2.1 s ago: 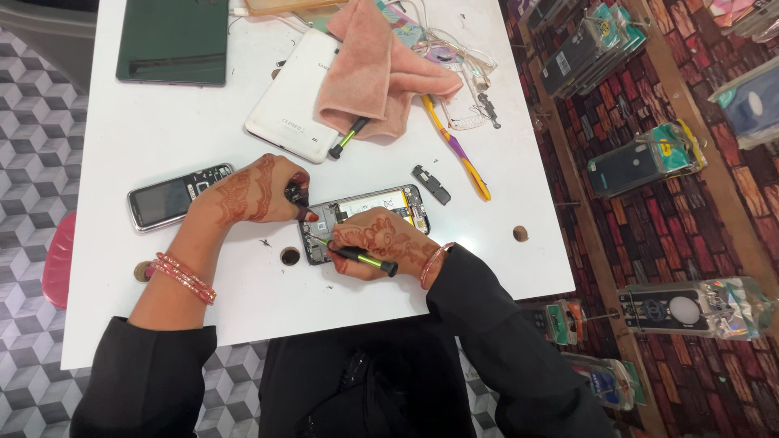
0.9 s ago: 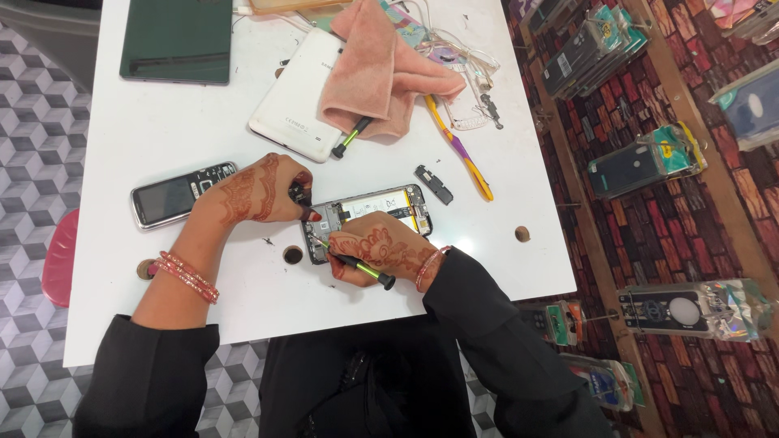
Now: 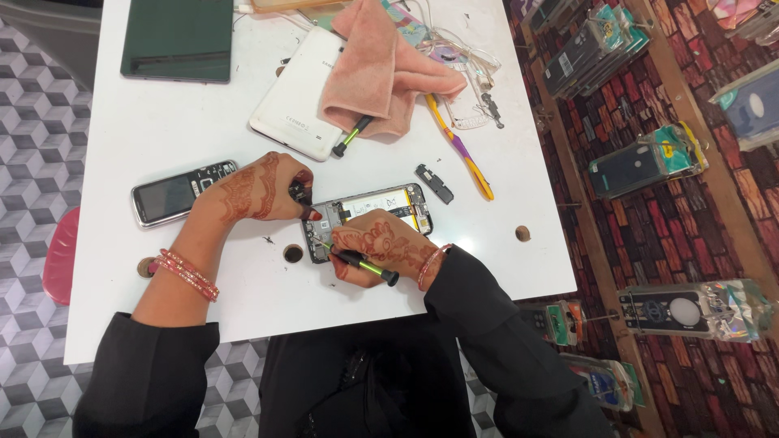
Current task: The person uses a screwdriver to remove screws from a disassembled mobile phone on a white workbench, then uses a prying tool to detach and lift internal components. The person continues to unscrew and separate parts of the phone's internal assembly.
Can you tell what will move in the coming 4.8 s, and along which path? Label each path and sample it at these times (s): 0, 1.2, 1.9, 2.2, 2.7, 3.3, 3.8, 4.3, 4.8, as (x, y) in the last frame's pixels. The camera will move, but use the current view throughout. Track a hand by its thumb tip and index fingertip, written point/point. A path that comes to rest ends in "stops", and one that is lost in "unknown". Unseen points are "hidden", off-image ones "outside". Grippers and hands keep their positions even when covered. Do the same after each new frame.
green and black precision screwdriver: (366, 265) (340, 206) (335, 190) (332, 195) (333, 199) (399, 168) (387, 197) (392, 195) (389, 190)
phone motherboard with silver shields: (299, 191) (302, 186) (303, 187) (302, 188) (301, 187) (298, 167) (299, 184) (316, 208) (312, 191)
left hand: (312, 219)/(298, 203) (299, 197)/(303, 190) (298, 200)/(302, 193) (302, 196)/(301, 194) (303, 202)/(303, 191) (301, 194)/(315, 156) (308, 176)/(305, 159) (313, 189)/(306, 185) (303, 181)/(301, 171)
right hand: (339, 261)/(342, 253) (324, 225)/(316, 210) (319, 211)/(324, 206) (319, 219)/(317, 214) (336, 223)/(321, 211) (371, 163)/(368, 163) (362, 219)/(369, 207) (360, 197)/(378, 203) (356, 197)/(372, 193)

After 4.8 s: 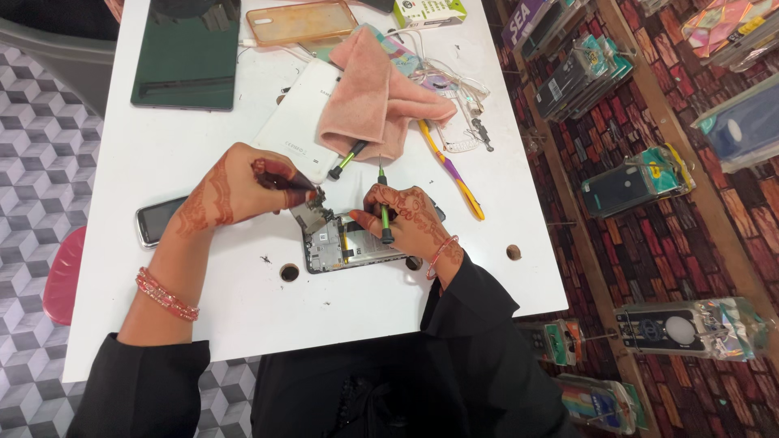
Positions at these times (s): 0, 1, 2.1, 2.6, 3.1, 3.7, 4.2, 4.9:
green and black precision screwdriver: (385, 211) (395, 193) (390, 194) stops
phone motherboard with silver shields: (310, 212) (332, 244) (326, 239) (324, 240) (316, 205) (317, 246) (318, 243) (323, 240)
left hand: (302, 203)/(300, 192) (334, 273)/(302, 219) (319, 236)/(321, 212) (316, 220)/(315, 209) (316, 195)/(310, 187) (309, 286)/(320, 210) (305, 280)/(314, 217) (315, 275)/(306, 213)
right hand: (353, 218)/(369, 213) (370, 191)/(385, 193) (364, 194)/(382, 196) stops

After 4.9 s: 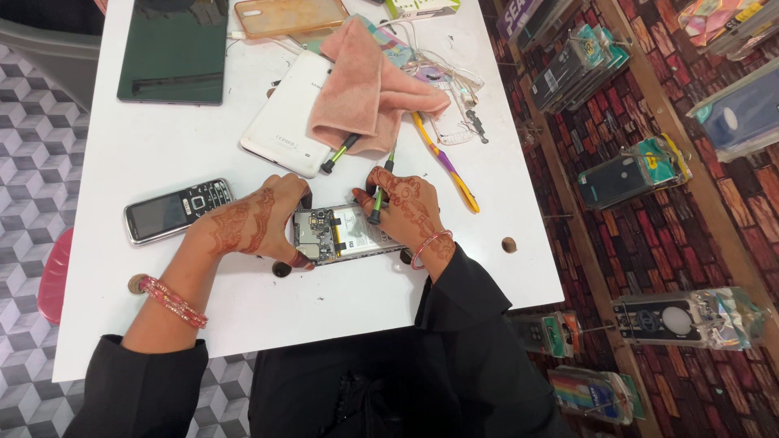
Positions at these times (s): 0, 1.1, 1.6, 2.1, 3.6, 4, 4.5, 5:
green and black precision screwdriver: (380, 192) (377, 192) (372, 195) (372, 195) (355, 199) stops
phone motherboard with silver shields: (314, 236) (314, 233) (315, 233) (316, 234) (295, 205) (299, 213) (311, 223) (309, 220)
left hand: (306, 272)/(296, 209) (312, 271)/(297, 198) (313, 271)/(301, 195) (298, 271)/(295, 203) (286, 208)/(279, 171) (289, 211)/(293, 182) (303, 226)/(301, 195) (296, 258)/(306, 183)
right hand: (355, 193)/(372, 192) (351, 201)/(361, 187) (350, 206)/(354, 193) (351, 206)/(354, 193) (339, 261)/(334, 186) (338, 260)/(331, 188) (336, 259)/(329, 189) (335, 253)/(332, 184)

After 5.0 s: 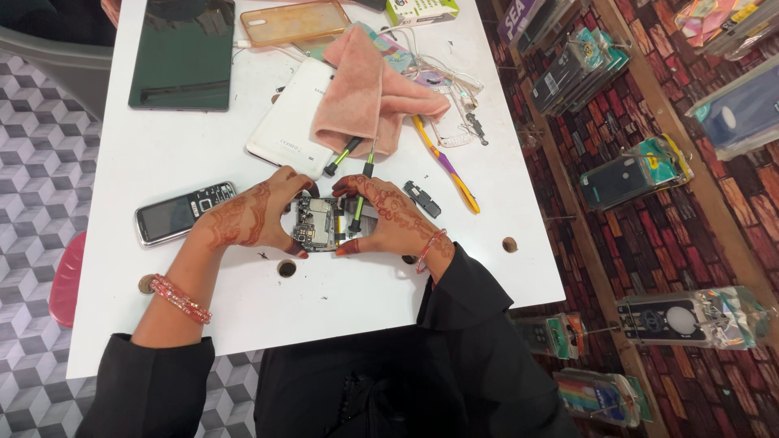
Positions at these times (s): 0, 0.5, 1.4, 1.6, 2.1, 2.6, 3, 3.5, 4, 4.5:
green and black precision screwdriver: (362, 198) (368, 190) (369, 186) (377, 181) (377, 182) (375, 183) (363, 195) stops
left hand: (301, 262)/(310, 188) (306, 260)/(308, 191) (308, 215)/(303, 199) (306, 210)/(305, 195) (307, 212)/(305, 197) (312, 218)/(297, 194) (315, 244)/(310, 196) (320, 226)/(310, 196) (321, 215)/(305, 191) (324, 223)/(309, 193)
right hand: (340, 256)/(336, 189) (358, 232)/(343, 182) (346, 225)/(349, 185) (350, 216)/(357, 180) (350, 216)/(357, 180) (348, 217)/(355, 183) (345, 237)/(341, 194) (347, 236)/(340, 194) (340, 237)/(341, 201) (340, 236)/(340, 200)

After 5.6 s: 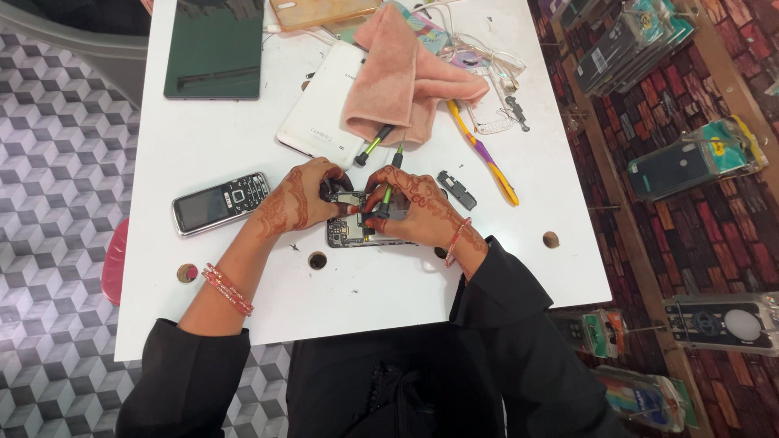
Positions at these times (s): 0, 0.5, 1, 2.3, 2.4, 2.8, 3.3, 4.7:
green and black precision screwdriver: (389, 189) (389, 188) (380, 202) (385, 200) (386, 200) (375, 210) (365, 211) (386, 194)
left hand: (351, 213)/(343, 184) (352, 217)/(342, 184) (350, 217)/(342, 185) (347, 215)/(334, 184) (347, 212)/(333, 183) (345, 202)/(338, 183) stops
right hand: (371, 226)/(370, 190) (370, 227)/(368, 192) (385, 224)/(361, 205) (372, 214)/(366, 198) (372, 214)/(366, 196) (365, 226)/(356, 206) (359, 227)/(356, 212) (387, 205)/(368, 192)

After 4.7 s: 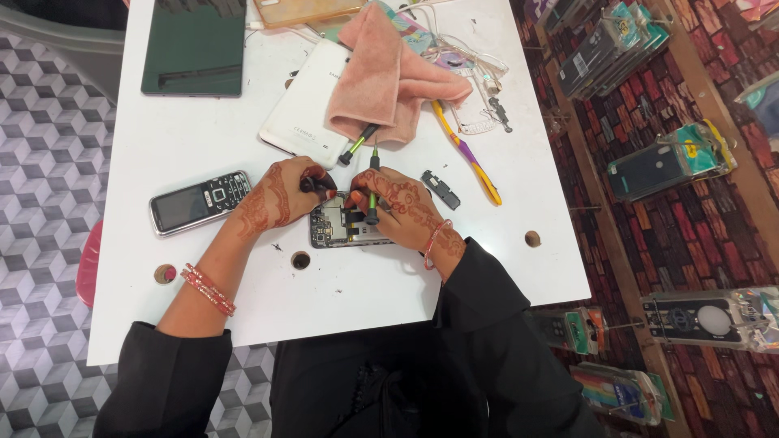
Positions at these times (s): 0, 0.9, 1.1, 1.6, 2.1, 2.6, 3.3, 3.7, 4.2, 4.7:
left hand: (329, 196)/(323, 185) (332, 205)/(322, 180) (334, 205)/(322, 177) (334, 208)/(321, 178) (334, 206)/(322, 180) (331, 197)/(320, 177) (321, 209)/(319, 184) (314, 217)/(313, 194) (310, 222)/(310, 196) (307, 218)/(316, 196)
right hand: (374, 202)/(355, 190) (368, 202)/(348, 191) (374, 203)/(351, 188) (367, 200)/(350, 187) (373, 204)/(350, 189) (365, 211)/(344, 193) (374, 220)/(349, 201) (365, 212)/(358, 183) (361, 216)/(352, 196) (375, 217)/(352, 194)

